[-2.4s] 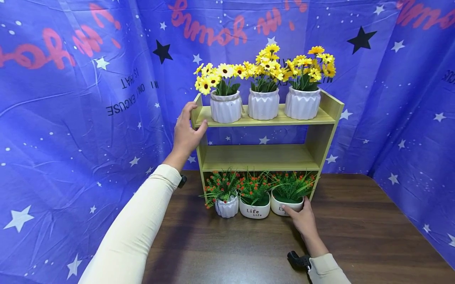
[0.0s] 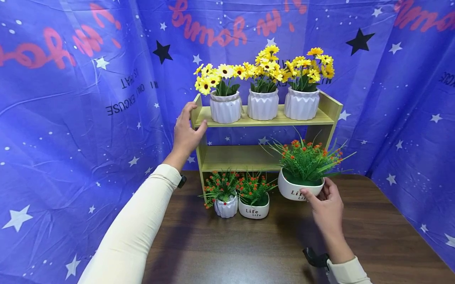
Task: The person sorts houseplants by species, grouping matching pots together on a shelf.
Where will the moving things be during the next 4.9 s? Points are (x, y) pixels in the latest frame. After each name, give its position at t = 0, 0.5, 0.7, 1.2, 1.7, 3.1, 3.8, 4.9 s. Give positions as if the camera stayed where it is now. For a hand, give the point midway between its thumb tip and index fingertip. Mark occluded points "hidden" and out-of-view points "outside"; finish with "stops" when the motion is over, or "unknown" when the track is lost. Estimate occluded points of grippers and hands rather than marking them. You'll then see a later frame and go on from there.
white oval Life pot with grassy orange-flowered plant: (301, 177) (296, 157) (293, 154) (291, 150) stops
right hand: (314, 183) (306, 161) (304, 157) (301, 151) (300, 147) (288, 196) (271, 202) (261, 201)

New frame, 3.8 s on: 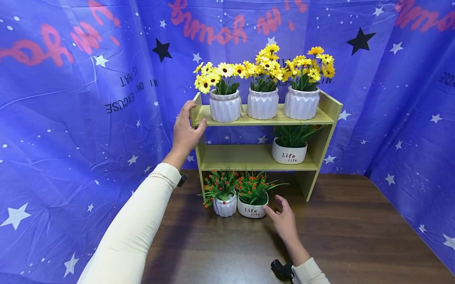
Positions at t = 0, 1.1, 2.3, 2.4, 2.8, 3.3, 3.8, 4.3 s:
white oval Life pot with grassy orange-flowered plant: (252, 199) (253, 199) (259, 194) (260, 192) (261, 173) (256, 155) (253, 151) (252, 149)
right hand: (270, 202) (261, 200) (269, 194) (270, 193) (272, 176) (265, 158) (262, 150) (262, 147)

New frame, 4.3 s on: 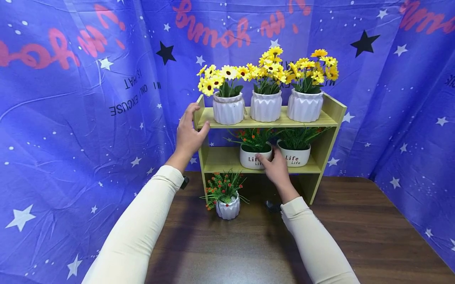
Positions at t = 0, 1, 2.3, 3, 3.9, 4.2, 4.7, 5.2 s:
white ribbed pot with orange-flowered plant: (227, 200) (227, 200) (227, 200) (226, 199) (227, 199) (229, 200) (230, 196) (230, 174)
right hand: (265, 149) (265, 147) (248, 196) (233, 203) (230, 202) (231, 203) (233, 200) (234, 180)

